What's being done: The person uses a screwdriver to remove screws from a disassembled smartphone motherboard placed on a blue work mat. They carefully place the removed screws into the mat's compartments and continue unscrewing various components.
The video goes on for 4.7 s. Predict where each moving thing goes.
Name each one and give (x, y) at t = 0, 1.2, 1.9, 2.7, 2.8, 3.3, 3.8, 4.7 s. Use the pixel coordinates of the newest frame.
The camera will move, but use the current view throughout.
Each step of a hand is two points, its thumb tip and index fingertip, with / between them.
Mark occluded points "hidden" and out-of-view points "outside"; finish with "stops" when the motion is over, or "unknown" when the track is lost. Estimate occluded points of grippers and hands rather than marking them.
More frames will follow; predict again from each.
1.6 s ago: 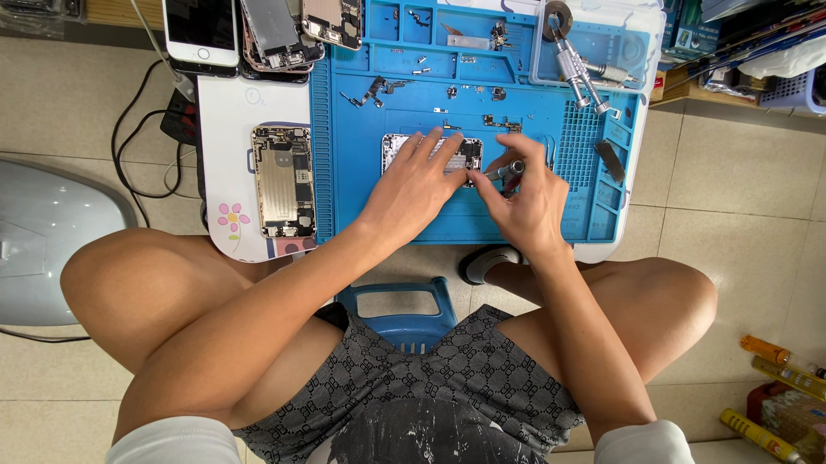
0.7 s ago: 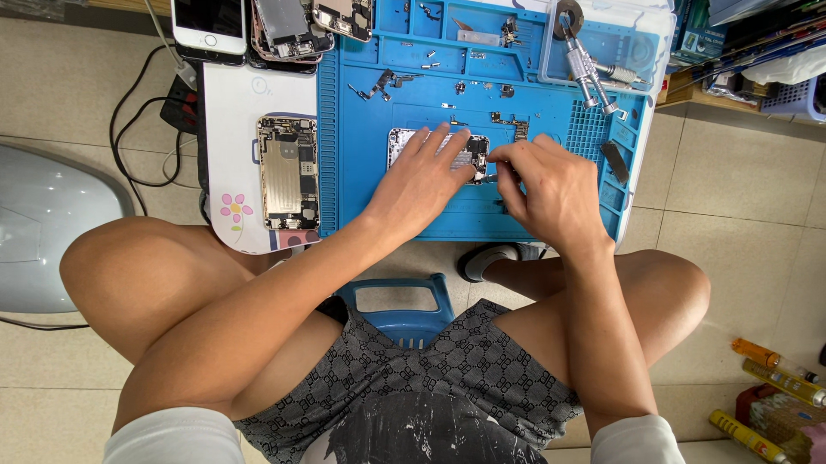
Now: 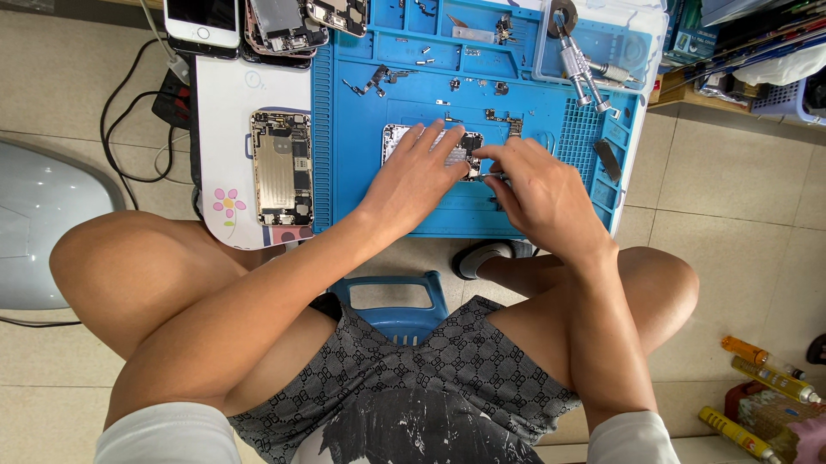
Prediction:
right hand: (487, 172)/(480, 155) (487, 181)/(483, 171) (491, 181)/(483, 176) (485, 165)/(486, 165) (485, 160)/(490, 161) (484, 173)/(478, 160) (485, 171)/(486, 167) (479, 165)/(479, 161)

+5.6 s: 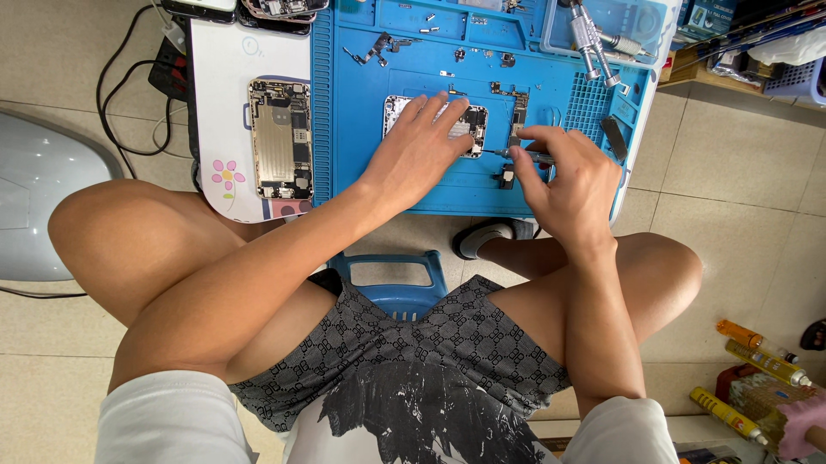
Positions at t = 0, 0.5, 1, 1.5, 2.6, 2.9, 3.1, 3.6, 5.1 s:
light blue precision screwdriver: (523, 156) (514, 157) (512, 159) (510, 158) (508, 144) (500, 147) hidden hidden (492, 129)
blue metal tweezers: (556, 117) (556, 117) (556, 117) (556, 117) (556, 117) (556, 117) hidden hidden (560, 146)
left hand: (448, 142)/(466, 140) (448, 141)/(465, 138) (448, 140)/(465, 138) (442, 150)/(461, 142) (446, 151)/(460, 144) (447, 150)/(459, 144) (447, 152)/(461, 142) (469, 167)/(473, 138) (489, 143)/(496, 133)
right hand: (517, 144)/(521, 133) (502, 149)/(504, 140) (498, 150)/(503, 141) (499, 150)/(501, 141) (492, 131)/(501, 130) (491, 140)/(491, 138) (486, 134)/(491, 134) (488, 142)/(493, 114) (552, 154)/(552, 139)

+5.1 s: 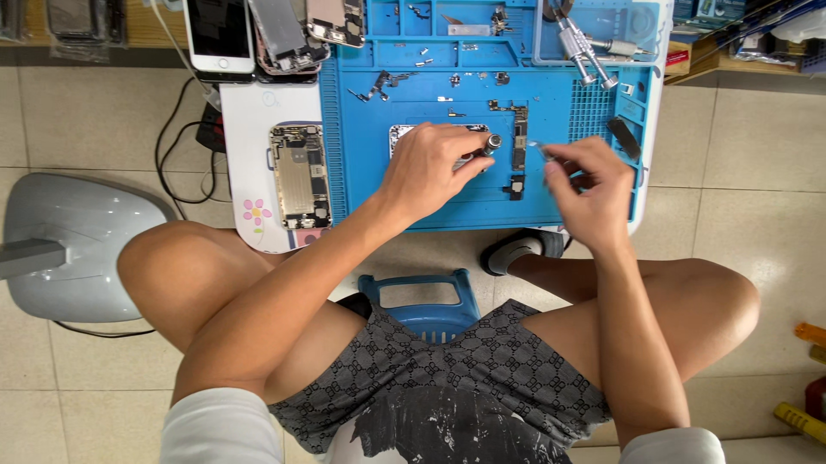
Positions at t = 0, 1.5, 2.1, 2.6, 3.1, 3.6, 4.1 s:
light blue precision screwdriver: (487, 146) (488, 151) (488, 151) (487, 151) (484, 152) (484, 162) (478, 201)
blue metal tweezers: (554, 153) (505, 177) (504, 179) (503, 179) (502, 180) (517, 171) (577, 142)
left hand: (486, 159)/(491, 148) (486, 160)/(491, 150) (487, 160)/(492, 150) (484, 161)/(489, 150) (484, 162)/(485, 150) (478, 178)/(479, 173) (464, 192)/(457, 199)
right hand: (552, 162)/(548, 147) (500, 175)/(495, 175) (500, 175)/(494, 176) (500, 174)/(492, 177) (500, 172)/(491, 177) (510, 168)/(505, 162) (566, 145)/(574, 139)

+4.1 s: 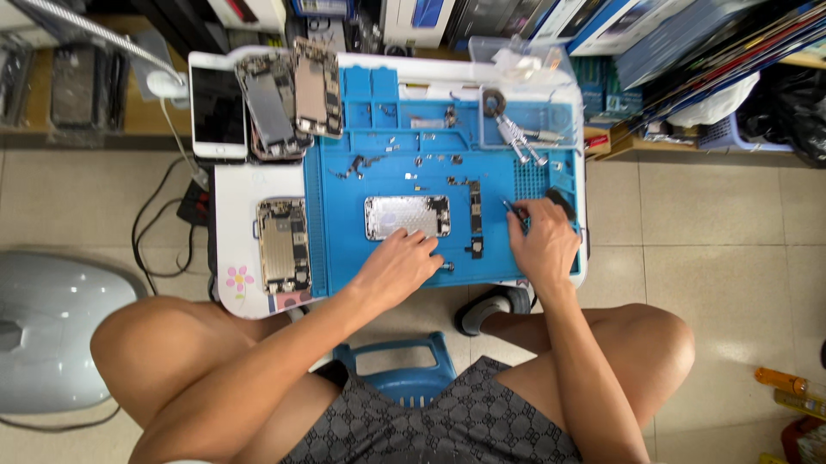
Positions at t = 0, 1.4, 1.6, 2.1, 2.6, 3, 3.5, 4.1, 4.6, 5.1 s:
light blue precision screwdriver: (445, 267) (470, 213) (497, 178) (498, 140) (485, 150) stops
silver precision screwdriver: (512, 143) (512, 143) (512, 143) (512, 143) (512, 143) (507, 148) (551, 169) (506, 223) (468, 236) (460, 237)
left hand: (432, 260)/(427, 266) (431, 214)/(438, 211) (415, 201)/(422, 197) (422, 227)/(419, 229) (426, 237)/(419, 238) (428, 240)/(419, 240) (421, 235)/(416, 231) (419, 248)/(426, 231) (425, 237)/(430, 235) (426, 231)/(430, 233)
right hand: (512, 215)/(518, 211) (493, 212)/(490, 201) (517, 185)/(521, 173) (506, 155)/(504, 154) (519, 159)/(517, 158) (513, 170)/(519, 159) (563, 164)/(561, 163) (481, 222)/(512, 209) (455, 236)/(484, 220) (445, 236)/(467, 222)

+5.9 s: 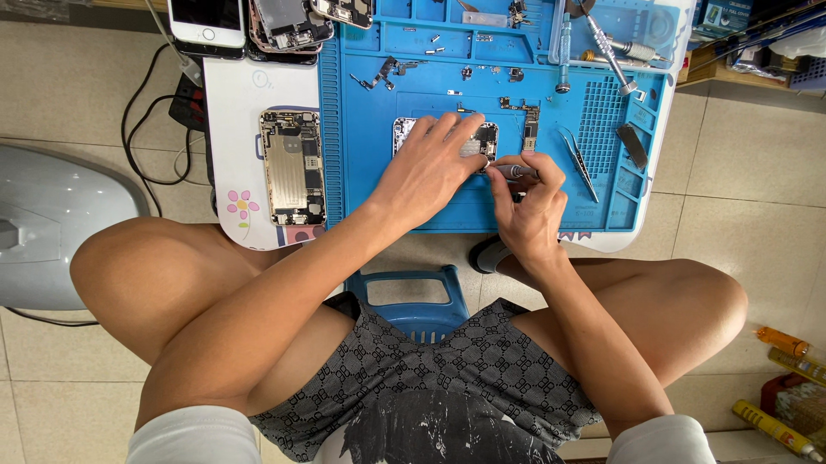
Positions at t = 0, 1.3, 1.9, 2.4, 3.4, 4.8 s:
left hand: (467, 145)/(476, 140) (470, 145)/(482, 140) (473, 167)/(477, 161) (472, 161)/(476, 157) (474, 170)/(471, 163) (473, 166)/(472, 162)
right hand: (491, 168)/(523, 154) (490, 177)/(497, 175) (495, 170)/(497, 166) (496, 165)/(499, 161) (502, 161)/(503, 158) (502, 156)/(500, 154)

